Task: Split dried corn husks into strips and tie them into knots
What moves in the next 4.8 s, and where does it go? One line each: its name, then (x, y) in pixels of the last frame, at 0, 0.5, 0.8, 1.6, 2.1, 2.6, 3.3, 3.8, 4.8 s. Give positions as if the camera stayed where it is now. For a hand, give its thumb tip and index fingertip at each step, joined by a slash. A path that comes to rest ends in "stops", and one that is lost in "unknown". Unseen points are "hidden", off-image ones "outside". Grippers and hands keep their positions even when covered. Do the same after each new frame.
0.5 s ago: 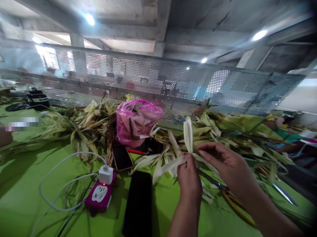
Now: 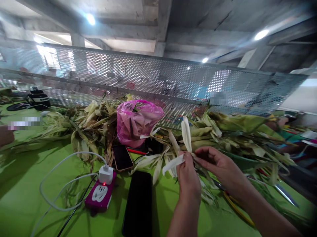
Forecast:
pale knotted corn husk strips: (189, 153) (187, 152) (189, 151) (192, 152) (192, 152) (192, 151) (196, 152) (197, 153) (208, 161)
right hand: (195, 157)/(195, 153) (193, 157)/(192, 152) (191, 149)/(191, 145) (195, 148)/(198, 152) (197, 149)/(199, 151) (192, 152)/(197, 159) (194, 147)/(194, 148) (205, 148)/(200, 153) (210, 160)/(209, 161)

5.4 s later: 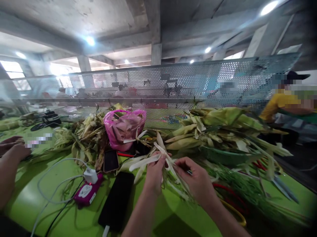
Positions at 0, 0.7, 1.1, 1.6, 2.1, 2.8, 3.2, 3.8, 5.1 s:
pale knotted corn husk strips: (167, 159) (175, 161) (185, 172) (174, 159) (169, 156) (166, 155) (167, 155) (167, 157) (179, 166)
left hand: (165, 154)/(170, 156) (177, 161)/(177, 162) (189, 173)/(189, 176) (171, 157)/(172, 160) (169, 156)/(170, 155) (167, 155)/(165, 154) (167, 155)/(165, 154) (169, 156)/(167, 157) (185, 168)/(184, 170)
right hand: (173, 165)/(173, 167) (185, 157)/(182, 160) (182, 160)/(182, 164) (181, 162)/(181, 163) (179, 162)/(178, 156) (170, 172)/(172, 176) (170, 167)/(167, 160) (177, 161)/(174, 158) (181, 159)/(183, 158)

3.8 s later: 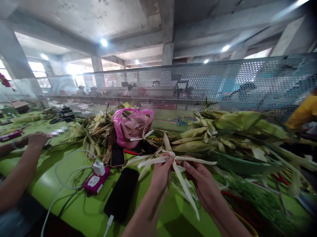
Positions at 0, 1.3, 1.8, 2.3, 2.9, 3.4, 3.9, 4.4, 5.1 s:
pale knotted corn husk strips: (173, 157) (185, 168) (172, 161) (180, 164) (174, 159) (168, 155) (179, 163) (177, 159) (176, 162)
left hand: (175, 157)/(172, 157) (191, 170)/(190, 172) (173, 157)/(174, 157) (184, 170)/(183, 167) (177, 160)/(182, 157) (170, 155)/(172, 154) (184, 162)/(183, 163) (179, 160)/(177, 160) (179, 162)/(178, 163)
right hand: (183, 163)/(180, 159) (188, 161)/(190, 160) (175, 173)/(178, 176) (179, 176)/(176, 175) (183, 169)/(178, 165) (185, 175)/(171, 166) (185, 164)/(186, 164) (184, 166)/(186, 160) (183, 166)/(180, 163)

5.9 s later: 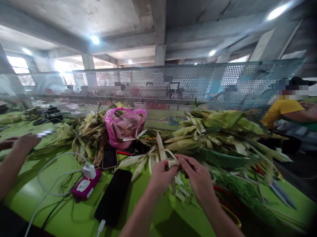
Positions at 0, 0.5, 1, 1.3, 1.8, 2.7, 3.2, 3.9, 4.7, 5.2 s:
pale knotted corn husk strips: (174, 163) (176, 163) (172, 163) (173, 163) (173, 165) (171, 166) (172, 170) (174, 169) (160, 159) (162, 158)
left hand: (182, 165)/(182, 166) (180, 166)/(180, 167) (177, 165)/(176, 166) (180, 167)/(179, 167) (180, 169)/(178, 170) (179, 172)/(174, 176) (179, 176)/(175, 179) (179, 178)/(177, 177) (162, 154)/(160, 153) (164, 155)/(163, 154)
right hand: (180, 159)/(178, 160) (183, 158)/(181, 155) (179, 161)/(179, 163) (180, 164)/(179, 165) (181, 166)/(182, 169) (177, 168)/(172, 169) (178, 169)/(175, 172) (179, 170)/(171, 164) (164, 176)/(160, 174) (166, 176)/(164, 178)

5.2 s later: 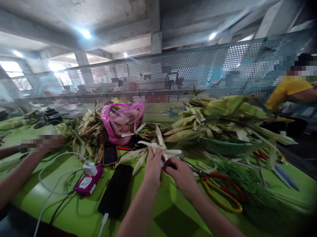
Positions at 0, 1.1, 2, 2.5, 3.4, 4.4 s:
pale knotted corn husk strips: (160, 151) (171, 155) (178, 158) (186, 165) (172, 155) (171, 155)
left hand: (162, 148)/(161, 147) (171, 152)/(172, 156) (192, 170)/(187, 168) (196, 172)/(194, 179) (172, 152)/(175, 158) (175, 154)/(175, 160)
right hand: (166, 167)/(164, 169) (177, 151)/(174, 154) (174, 158)/(172, 153) (183, 150)/(182, 150) (177, 151)/(175, 155) (178, 153)/(176, 149)

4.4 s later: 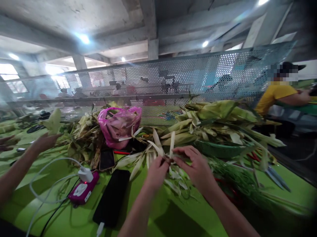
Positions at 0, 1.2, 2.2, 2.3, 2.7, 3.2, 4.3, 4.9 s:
left hand: (172, 157)/(172, 164) (171, 158)/(176, 169) (167, 156)/(168, 161) (166, 155)/(167, 159) (163, 153)/(164, 152) (164, 152)/(164, 158) (175, 159)/(170, 164) (171, 157)/(169, 164)
right hand: (174, 157)/(173, 152) (176, 154)/(175, 156) (173, 160)/(173, 165) (174, 158)/(174, 160) (166, 163)/(170, 167) (166, 162)/(170, 170) (174, 153)/(174, 156) (171, 156)/(171, 156)

